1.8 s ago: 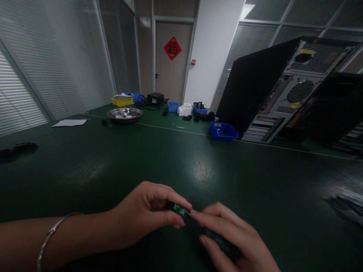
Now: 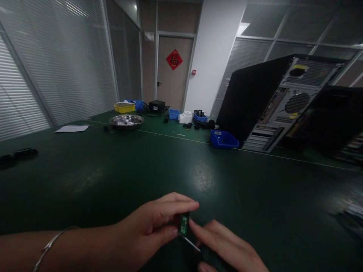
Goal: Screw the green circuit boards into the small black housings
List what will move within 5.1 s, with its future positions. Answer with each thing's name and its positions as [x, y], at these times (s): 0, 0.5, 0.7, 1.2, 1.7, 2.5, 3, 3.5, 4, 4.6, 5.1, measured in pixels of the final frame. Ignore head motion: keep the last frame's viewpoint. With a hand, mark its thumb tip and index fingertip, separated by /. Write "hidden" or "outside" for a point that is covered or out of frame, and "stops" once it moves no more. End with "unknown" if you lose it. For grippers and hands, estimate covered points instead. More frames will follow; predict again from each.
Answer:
green-handled screwdriver: hidden hidden hidden [212, 249] [214, 250] [216, 237] [216, 241] [210, 254] [223, 256] [216, 267] [213, 271]
small green circuit board: [184, 224] [181, 214] [180, 212] [178, 220] [179, 220] [189, 243] [197, 259] [197, 259] [198, 251] [193, 259] hidden
small black housing: [181, 224] [180, 216] [179, 215] [176, 220] [177, 220] [178, 236] [178, 248] [177, 254] [190, 248] [188, 256] [190, 233]
left hand: [179, 232]/[203, 207] [182, 236]/[196, 203] [180, 232]/[196, 210] [183, 231]/[193, 219] [185, 234]/[195, 223] [186, 267]/[197, 270] outside/[197, 253] outside/[185, 255] outside/[196, 236] outside/[194, 250] [197, 256]/[199, 231]

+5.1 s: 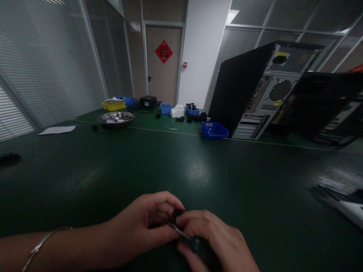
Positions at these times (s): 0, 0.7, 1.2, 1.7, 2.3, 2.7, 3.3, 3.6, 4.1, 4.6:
green-handled screwdriver: [197, 246] [206, 233] [203, 227] [199, 231] [200, 233] [200, 232] [199, 236] [201, 228] [198, 236] [200, 228]
small green circuit board: hidden hidden [166, 207] [167, 206] [168, 210] [168, 210] [169, 211] [167, 204] [172, 212] [168, 200]
small black housing: [178, 216] [146, 154] [168, 205] [166, 205] [166, 209] [166, 209] [168, 210] [165, 203] [173, 210] [172, 202]
left hand: [183, 234]/[186, 214] [149, 155]/[151, 150] [172, 219]/[183, 193] [169, 215]/[183, 205] [171, 219]/[183, 210] [173, 221]/[183, 213] [174, 221]/[183, 212] [173, 217]/[177, 202] [172, 203]/[182, 199] [169, 211]/[185, 197]
right hand: [187, 247]/[183, 240] [198, 238]/[192, 232] [196, 234]/[187, 218] [192, 238]/[177, 214] [192, 238]/[175, 217] [192, 238]/[175, 216] [193, 240]/[175, 221] [194, 235]/[181, 208] [193, 243]/[172, 217] [193, 236]/[179, 211]

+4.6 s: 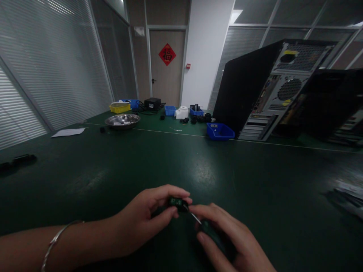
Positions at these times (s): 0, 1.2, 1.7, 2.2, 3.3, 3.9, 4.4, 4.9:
green-handled screwdriver: [209, 230] hidden hidden [214, 231] [241, 237] [231, 266] hidden hidden
small green circuit board: [176, 202] [176, 213] [157, 170] hidden [205, 231] [194, 255] hidden hidden
small black housing: [180, 204] [177, 215] [159, 174] hidden [186, 238] [184, 249] [193, 237] [185, 216]
left hand: [178, 213]/[193, 199] [186, 228]/[192, 215] [162, 175]/[169, 171] outside/[189, 271] outside/[193, 243] outside/[191, 248] outside/[203, 227] [186, 228]/[190, 204]

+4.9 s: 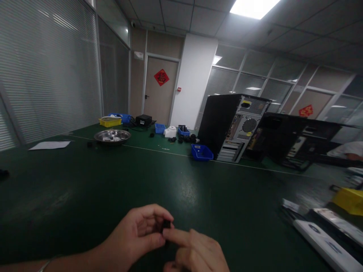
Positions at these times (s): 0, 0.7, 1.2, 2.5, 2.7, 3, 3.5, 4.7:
green-handled screwdriver: hidden [191, 249] [194, 249] [204, 230] [200, 243] [193, 268] [193, 262] [185, 255]
small green circuit board: hidden hidden hidden hidden [161, 243] [159, 260] [150, 243] [159, 238]
small black housing: [166, 227] [148, 186] [162, 230] [168, 232] [163, 241] [161, 259] [154, 243] [158, 237]
left hand: [167, 236]/[171, 217] [149, 184]/[153, 177] [165, 225]/[171, 216] [168, 229]/[176, 223] [168, 255]/[175, 226] outside/[177, 244] [158, 258]/[163, 238] [161, 248]/[165, 235]
right hand: [171, 260]/[179, 263] [179, 255]/[178, 252] [183, 249]/[181, 252] [191, 230]/[189, 236] unknown

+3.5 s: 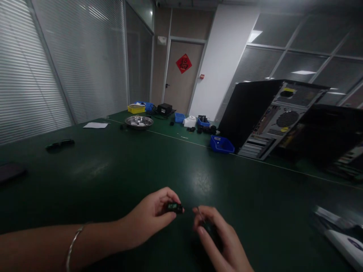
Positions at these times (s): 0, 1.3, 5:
green-handled screwdriver: [208, 228] [201, 223] hidden
small green circuit board: [172, 206] [179, 206] [198, 208]
small black housing: [176, 208] [178, 205] [196, 207]
left hand: [179, 218]/[183, 206] [181, 213]/[184, 205] [204, 221]/[212, 195]
right hand: [200, 229]/[196, 218] [196, 225]/[184, 212] unknown

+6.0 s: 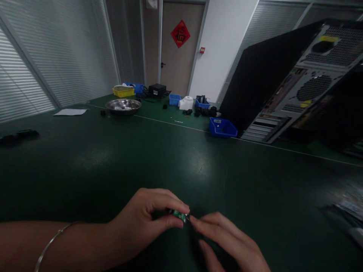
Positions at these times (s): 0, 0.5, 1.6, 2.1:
green-handled screwdriver: [207, 240] [209, 241] [215, 233] [209, 244]
small green circuit board: [179, 215] [180, 215] [190, 243] [190, 243]
small black housing: [176, 214] [180, 216] [179, 242] [180, 236]
left hand: [185, 224]/[193, 215] [185, 226]/[192, 214] outside/[191, 248] [182, 266]/[192, 232]
right hand: [205, 244]/[187, 222] [206, 243]/[188, 223] [208, 235]/[197, 221] [201, 255]/[194, 245]

